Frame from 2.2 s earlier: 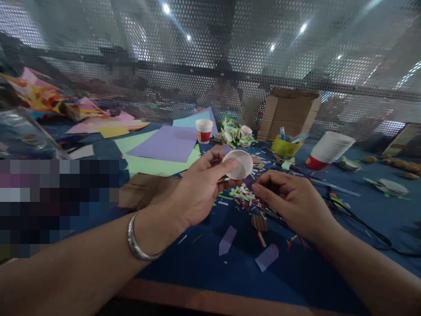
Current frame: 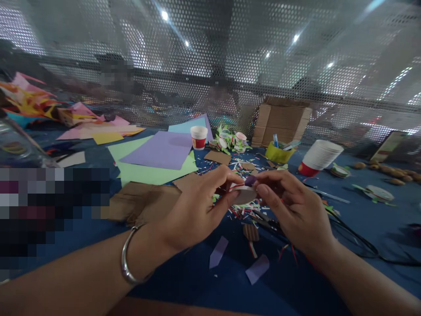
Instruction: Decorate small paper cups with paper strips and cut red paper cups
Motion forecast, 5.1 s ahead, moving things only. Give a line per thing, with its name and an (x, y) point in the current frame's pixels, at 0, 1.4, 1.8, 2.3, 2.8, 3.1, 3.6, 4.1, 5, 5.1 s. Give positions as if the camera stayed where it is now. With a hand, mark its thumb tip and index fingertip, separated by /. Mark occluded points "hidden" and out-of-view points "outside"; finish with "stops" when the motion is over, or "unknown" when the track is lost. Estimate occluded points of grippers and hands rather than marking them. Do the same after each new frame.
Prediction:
small white cut paper cup with purple strips: (243, 193) (244, 191) (247, 193) (249, 195) (232, 171) (238, 176) (233, 174) (243, 191) (243, 204) (244, 205)
left hand: (239, 190)/(242, 186) (242, 183)/(240, 177) (247, 193)/(239, 180) (249, 202)/(240, 182) (222, 165)/(230, 165) (227, 171)/(236, 169) (225, 170)/(231, 167) (236, 185)/(244, 176) (257, 196)/(246, 198) (257, 197)/(246, 197)
right hand: (258, 188)/(254, 181) (244, 207)/(248, 179) (247, 210)/(252, 178) (249, 210)/(255, 178) (243, 207)/(250, 184) (257, 198)/(251, 195) (258, 196)/(250, 189) (252, 190)/(252, 184) (248, 195)/(249, 197) (248, 194)/(250, 199)

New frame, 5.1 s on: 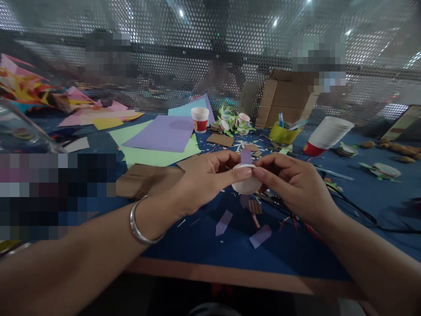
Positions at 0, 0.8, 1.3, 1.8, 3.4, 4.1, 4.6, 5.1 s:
small white cut paper cup with purple strips: (246, 179) (244, 182) (232, 188) (231, 193) stops
pale green paper sheet: (150, 154) (150, 154) (150, 154) (150, 154) hidden (156, 148) (154, 96) (252, 129)
left hand: (260, 170)/(249, 172) (254, 171)/(242, 166) (234, 177)/(235, 166) (200, 162)/(203, 158) unknown
right hand: (251, 170)/(252, 175) (248, 172)/(249, 175) (268, 156)/(267, 160) (261, 166)/(261, 170) (257, 174)/(256, 179) (256, 174)/(255, 179) (255, 175)/(255, 180) (252, 177)/(252, 176)

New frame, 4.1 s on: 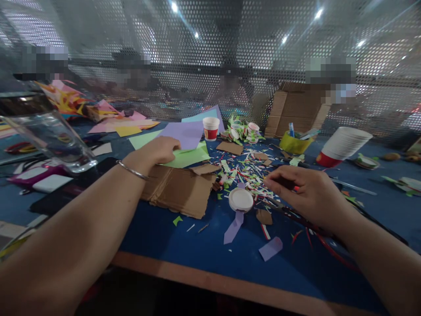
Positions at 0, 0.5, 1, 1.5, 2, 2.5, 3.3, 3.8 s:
pale green paper sheet: (170, 153) (173, 107) hidden (266, 154) (268, 171) (263, 178) (258, 179) (258, 180)
left hand: (173, 155)/(177, 151) (154, 92)/(150, 91) (251, 162)/(254, 163) (277, 208)/(279, 205) (223, 150)/(219, 141) (213, 163)/(203, 151) (202, 152)/(201, 150) (218, 181)/(222, 155)
right hand: (267, 182)/(265, 186) (266, 182)/(265, 187) (262, 183)/(262, 183) (286, 169)/(272, 184) (282, 171)/(279, 177) (280, 170)/(286, 184) (276, 177)/(279, 188) (273, 178)/(284, 197)

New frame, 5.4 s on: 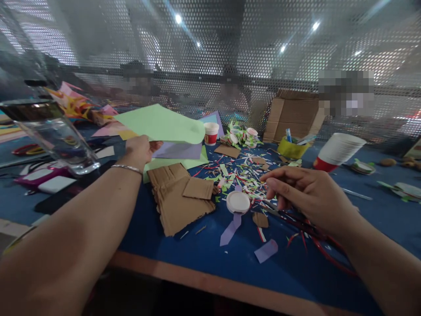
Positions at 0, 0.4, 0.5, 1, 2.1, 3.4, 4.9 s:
bright lime green paper sheet: hidden hidden hidden hidden hidden (245, 178) (242, 248)
right hand: (265, 180)/(261, 183) (264, 184)/(259, 187) (262, 185)/(258, 188) (263, 188)/(259, 192) (271, 170)/(265, 176) (324, 206)/(326, 202) outside/(314, 305)

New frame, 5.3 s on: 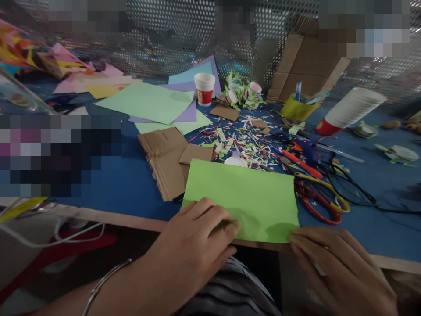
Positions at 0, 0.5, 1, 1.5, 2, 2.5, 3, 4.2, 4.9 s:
left hand: (236, 248)/(245, 229) (225, 223)/(235, 229) (209, 211)/(203, 223) (205, 211)/(199, 224) (205, 214)/(201, 229) (199, 214)/(194, 224) (189, 215)/(183, 223) (208, 225)/(253, 222) (210, 242)/(250, 231)
right hand: (297, 246)/(288, 242) (297, 236)/(293, 237) (294, 231)/(296, 235) (292, 229)/(295, 234) (290, 230)/(294, 234) (291, 229)/(295, 236) (291, 229)/(295, 236) (293, 233)/(297, 241) (297, 237)/(299, 239)

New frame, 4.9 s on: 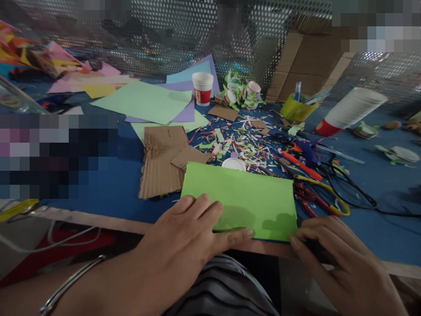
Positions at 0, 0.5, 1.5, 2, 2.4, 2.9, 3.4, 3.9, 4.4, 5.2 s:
left hand: (207, 246)/(248, 235) (224, 241)/(248, 233) (260, 259)/(270, 238) (264, 259)/(267, 247) (263, 259)/(276, 235) (270, 260)/(278, 239) (272, 256)/(278, 238) (272, 254)/(276, 238) (270, 253)/(266, 244) (273, 251)/(270, 243)
right hand: (296, 241)/(298, 243) (300, 239)/(301, 245) (304, 242)/(303, 239) (301, 250)/(295, 232) (304, 245)/(299, 242) (307, 244)/(306, 244) (302, 258)/(294, 239) (300, 259)/(292, 241) (299, 250)/(288, 239) (302, 257)/(288, 241)

